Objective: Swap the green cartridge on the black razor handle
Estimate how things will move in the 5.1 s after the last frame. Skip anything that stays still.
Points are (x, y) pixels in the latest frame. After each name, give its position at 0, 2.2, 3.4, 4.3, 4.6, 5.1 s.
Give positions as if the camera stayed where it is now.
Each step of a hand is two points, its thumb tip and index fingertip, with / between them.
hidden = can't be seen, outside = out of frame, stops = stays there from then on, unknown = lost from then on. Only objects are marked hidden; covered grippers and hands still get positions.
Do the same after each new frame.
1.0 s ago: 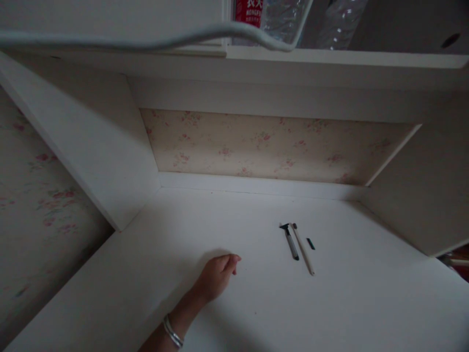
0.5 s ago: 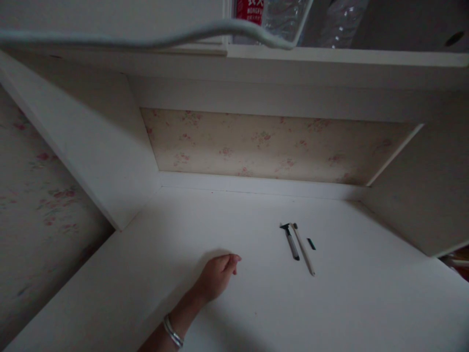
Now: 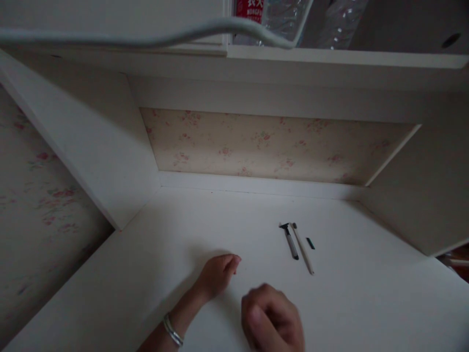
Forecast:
left hand: (238, 258)/(241, 267) (228, 317)/(227, 339) (234, 274)/(236, 273) stops
right hand: (256, 312)/(250, 331) (245, 250)/(238, 267) (237, 254)/(239, 272) (237, 254)/(238, 272) (237, 254)/(237, 273) (286, 239)/(288, 233)

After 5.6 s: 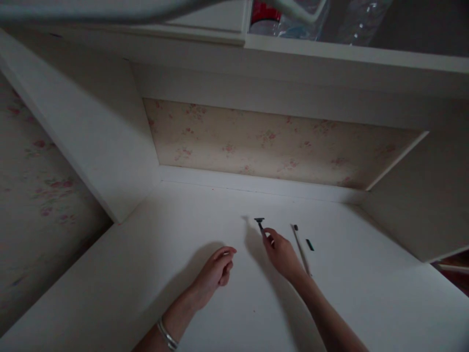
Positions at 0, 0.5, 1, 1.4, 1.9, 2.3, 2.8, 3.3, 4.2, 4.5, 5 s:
black and silver razor handle: (265, 234) (218, 247) (202, 225) (182, 218) (181, 215) (181, 213) (181, 215) stops
white toothbrush with dark bristles: (302, 251) (302, 251) (302, 251) (297, 239) (213, 217) (197, 208) (197, 218) stops
green razor cartridge: (310, 244) (310, 244) (310, 244) (310, 244) (310, 244) (310, 244) (310, 244) (311, 245) (207, 215) stops
dark green razor cartridge: (259, 219) (211, 224) (203, 206) (185, 207) (185, 203) stops
left hand: (234, 255)/(237, 254) (219, 240)/(226, 243) (209, 233)/(209, 234) (184, 222)/(183, 220) (183, 222)/(183, 213) (182, 221)/(182, 213) (183, 220)/(183, 213) (185, 221)/(186, 212) (184, 220)/(184, 214) (183, 218)/(183, 214) (194, 232)/(196, 232)
right hand: (266, 239)/(263, 233) (228, 254)/(224, 245) (298, 247)/(297, 240) (303, 251)/(299, 241) (216, 228)/(215, 219) (188, 220)/(198, 212) (274, 213)/(269, 210) (317, 251)/(305, 233) (210, 222)/(207, 207) (210, 220)/(211, 204) (234, 247)/(234, 250)

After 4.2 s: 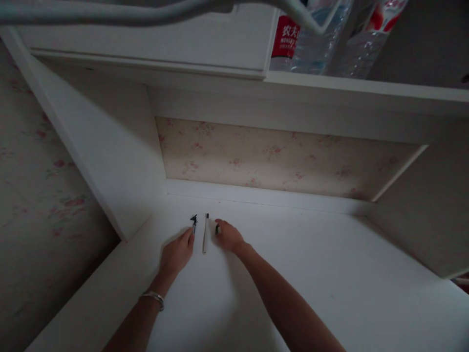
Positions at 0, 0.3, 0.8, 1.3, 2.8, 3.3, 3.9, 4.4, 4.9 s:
left hand: (193, 236)/(193, 230) (193, 234)/(192, 229) (206, 249)/(207, 249) (248, 282)/(244, 288) stops
right hand: (220, 237)/(216, 221) (219, 235)/(220, 218) (250, 266)/(249, 270) (252, 274)/(251, 288) stops

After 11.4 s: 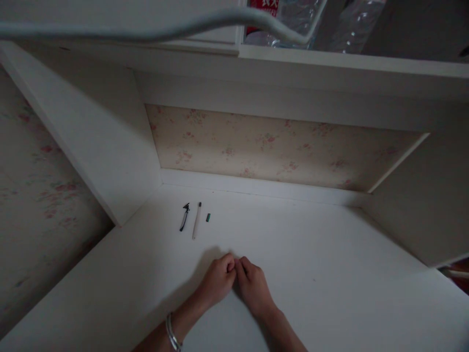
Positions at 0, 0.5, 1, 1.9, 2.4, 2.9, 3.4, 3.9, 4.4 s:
left hand: (231, 270)/(229, 273) (231, 268)/(229, 273) (231, 268)/(230, 272) (231, 268)/(230, 273) (231, 268)/(230, 273) (231, 270)/(230, 273) (232, 268)/(230, 273) (205, 231)/(203, 237) (189, 216)/(181, 222)

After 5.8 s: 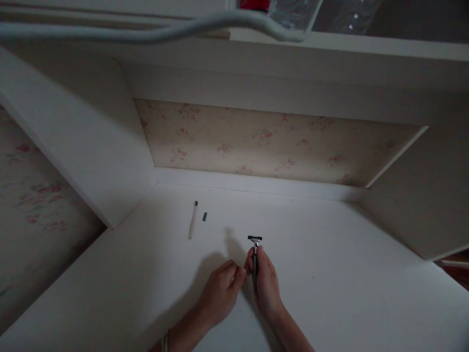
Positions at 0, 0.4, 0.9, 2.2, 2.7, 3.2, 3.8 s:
black and silver razor handle: (255, 268) (248, 286) (243, 295) (242, 305) stops
dark green razor cartridge: (255, 238) (240, 251) (235, 259) (236, 270) (236, 268) (235, 267) (234, 264)
left hand: (244, 269)/(245, 283) (225, 251)/(237, 253) (230, 262)/(239, 256) (229, 281)/(239, 265) (229, 281)/(238, 263) (230, 277)/(238, 262) (230, 275)/(236, 257)
right hand: (260, 247)/(249, 260) (247, 256)/(236, 270) (240, 265)/(233, 287) (241, 272)/(235, 305) (244, 271)/(237, 304) stops

